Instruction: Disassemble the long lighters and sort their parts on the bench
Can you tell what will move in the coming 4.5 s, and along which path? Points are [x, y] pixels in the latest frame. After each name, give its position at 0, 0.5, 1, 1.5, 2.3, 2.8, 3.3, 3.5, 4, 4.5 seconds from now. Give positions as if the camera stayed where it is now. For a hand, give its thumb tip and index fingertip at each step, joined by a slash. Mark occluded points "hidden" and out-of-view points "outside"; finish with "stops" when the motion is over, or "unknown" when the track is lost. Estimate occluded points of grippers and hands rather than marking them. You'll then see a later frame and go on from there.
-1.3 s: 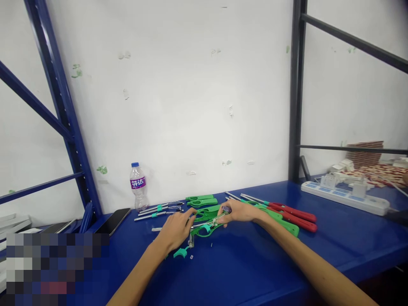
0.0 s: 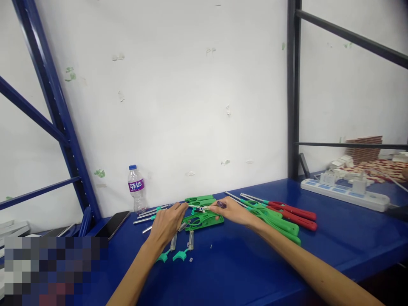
metal lighter nozzle tube: [151, 228] [150, 225] [139, 217] [149, 226] [147, 227] [147, 227] [147, 227] [147, 227] [138, 229] [136, 228]
clear lighter fuel tank: [209, 208] [208, 208] [215, 201] [215, 201] [207, 211] [206, 212] [217, 193] [216, 196] [214, 199] [211, 203]
small red-handled screwdriver: [221, 205] [221, 204] [225, 200] [225, 200] [219, 210] [218, 211] [230, 195] [228, 197] [226, 200] [222, 204]
left hand: [184, 209]/[187, 208] [183, 209]/[186, 209] [159, 202]/[160, 204] [171, 222]/[167, 221] [198, 218]/[199, 212] [193, 214]/[199, 215] [184, 224]/[185, 229] [183, 223]/[184, 229] [169, 223]/[166, 218] [165, 223]/[163, 218]
right hand: [208, 207]/[209, 215] [207, 208]/[211, 216] [213, 200]/[219, 209] [212, 200]/[219, 209] [205, 213]/[202, 212] [204, 215]/[202, 214] [215, 193]/[214, 197] [213, 196]/[213, 200] [211, 200]/[210, 203] [209, 203]/[209, 208]

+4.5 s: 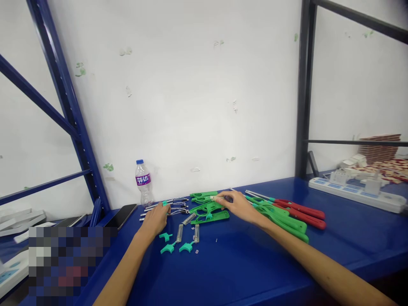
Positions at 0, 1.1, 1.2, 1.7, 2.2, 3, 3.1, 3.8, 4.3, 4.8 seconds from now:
metal lighter nozzle tube: [144, 218] [158, 217] stops
teal lighter trigger: [209, 216] [209, 216] [209, 216] [208, 214] [183, 216] hidden hidden hidden hidden hidden
clear lighter fuel tank: [217, 197] [225, 189] [225, 189] [224, 189] [224, 189] [220, 194] [222, 190] [232, 228] stops
small red-handled screwdriver: [228, 199] [234, 190] [234, 190] [234, 191] [234, 192] [231, 195] [233, 192] [233, 193] [232, 199] [229, 208]
left hand: [171, 216]/[168, 211] [196, 213]/[198, 214] [201, 216]/[201, 217] [204, 214]/[201, 216] [183, 216]/[178, 218] [197, 213]/[202, 206] [196, 210]/[200, 207] [191, 206]/[195, 205] [198, 212]/[202, 207] [198, 216]/[201, 214]
right hand: [215, 198]/[214, 202] [222, 188]/[222, 194] [222, 188]/[222, 193] [222, 189]/[222, 194] [223, 189]/[223, 195] [217, 193]/[216, 199] [220, 189]/[219, 197] [225, 203]/[222, 197] [221, 199]/[223, 205] [219, 216]/[219, 211]

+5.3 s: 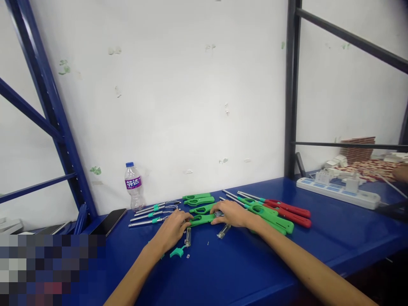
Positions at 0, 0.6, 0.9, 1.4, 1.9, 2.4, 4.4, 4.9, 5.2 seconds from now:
clear lighter fuel tank: [224, 231] [224, 231] [224, 231] [224, 231] [214, 242] [180, 248] stops
small red-handled screwdriver: [219, 212] [219, 213] [223, 209] [224, 203] [220, 221] [227, 196] [225, 228] [216, 235] [219, 237]
long green lighter: [255, 230] [255, 230] [255, 230] [255, 230] [255, 230] [255, 230] [177, 295] [174, 305] outside
left hand: [190, 223]/[194, 221] [187, 217]/[189, 222] [187, 216]/[188, 222] [188, 218]/[188, 222] [183, 213]/[188, 212] [185, 213]/[191, 214] outside/[183, 275] unknown
right hand: [212, 224]/[210, 215] [213, 223]/[212, 215] [219, 220]/[218, 212] [215, 204]/[220, 206] [210, 235]/[210, 233] [219, 196]/[221, 205] [223, 197]/[218, 227] [209, 203]/[208, 232] [212, 204]/[210, 236]

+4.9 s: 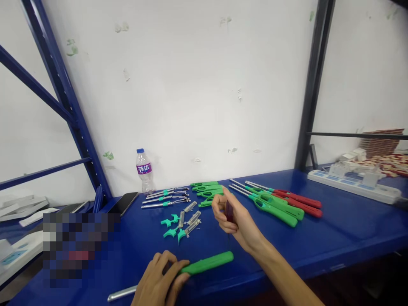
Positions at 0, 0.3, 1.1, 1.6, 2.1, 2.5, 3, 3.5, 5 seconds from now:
small red-handled screwdriver: [229, 216] [233, 218] [225, 222] [225, 226] [227, 226] [224, 226] [223, 229] [223, 231] [218, 222]
right hand: [222, 187]/[220, 213] [225, 187]/[224, 217] [213, 196]/[212, 222] [213, 199]/[214, 222] [214, 213]/[225, 217] [218, 209]/[215, 219] [218, 215]/[218, 226] [215, 214]/[216, 223] [214, 204]/[211, 211]

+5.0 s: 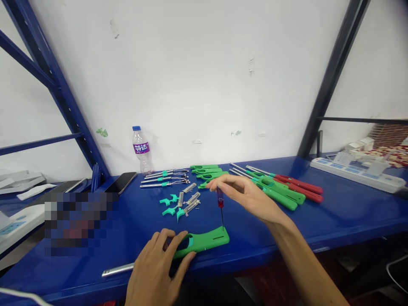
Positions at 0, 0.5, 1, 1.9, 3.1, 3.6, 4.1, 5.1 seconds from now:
small red-handled screwdriver: [221, 203] [239, 211] [236, 215] [237, 213] [229, 214] [229, 214] [223, 198] [235, 232]
right hand: [217, 185]/[213, 193] [219, 220]/[219, 218] [225, 234]/[222, 233] [225, 232]/[218, 229] [220, 230]/[221, 232] [218, 228]/[220, 230] [208, 204]/[210, 208] [215, 250]/[225, 247]

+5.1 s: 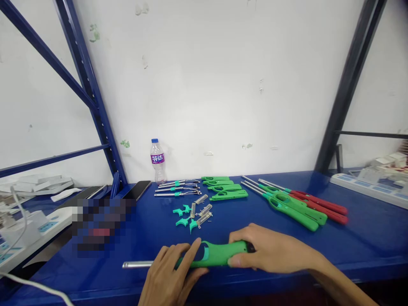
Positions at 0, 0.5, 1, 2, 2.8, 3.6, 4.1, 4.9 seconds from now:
small red-handled screwdriver: [251, 248] [258, 247] [268, 247] [230, 248] [259, 224] [261, 245] [261, 250] [257, 249]
long green lighter: [203, 256] [206, 255] [210, 263] [198, 256] [214, 257] [219, 256] [218, 256] [225, 254]
green lighter casing cover: hidden hidden hidden [214, 254] [247, 220] [258, 216] stops
teal lighter trigger: hidden hidden hidden hidden [216, 255] [218, 254] [204, 239] hidden
clear lighter fuel tank: hidden hidden hidden hidden [241, 251] [238, 249] [237, 248] [232, 238]
left hand: [200, 267]/[200, 242] [190, 264]/[202, 251] [195, 268]/[200, 252] [192, 255]/[196, 256] [194, 254]/[196, 256] [207, 246]/[212, 252] [192, 234]/[196, 239] [217, 240]/[224, 237]
right hand: [231, 265]/[240, 263] [235, 257]/[234, 252] [241, 270]/[229, 249] [209, 264]/[217, 253] [238, 225]/[242, 214] [240, 250]/[240, 247] [242, 243]/[238, 244] [239, 241]/[234, 239]

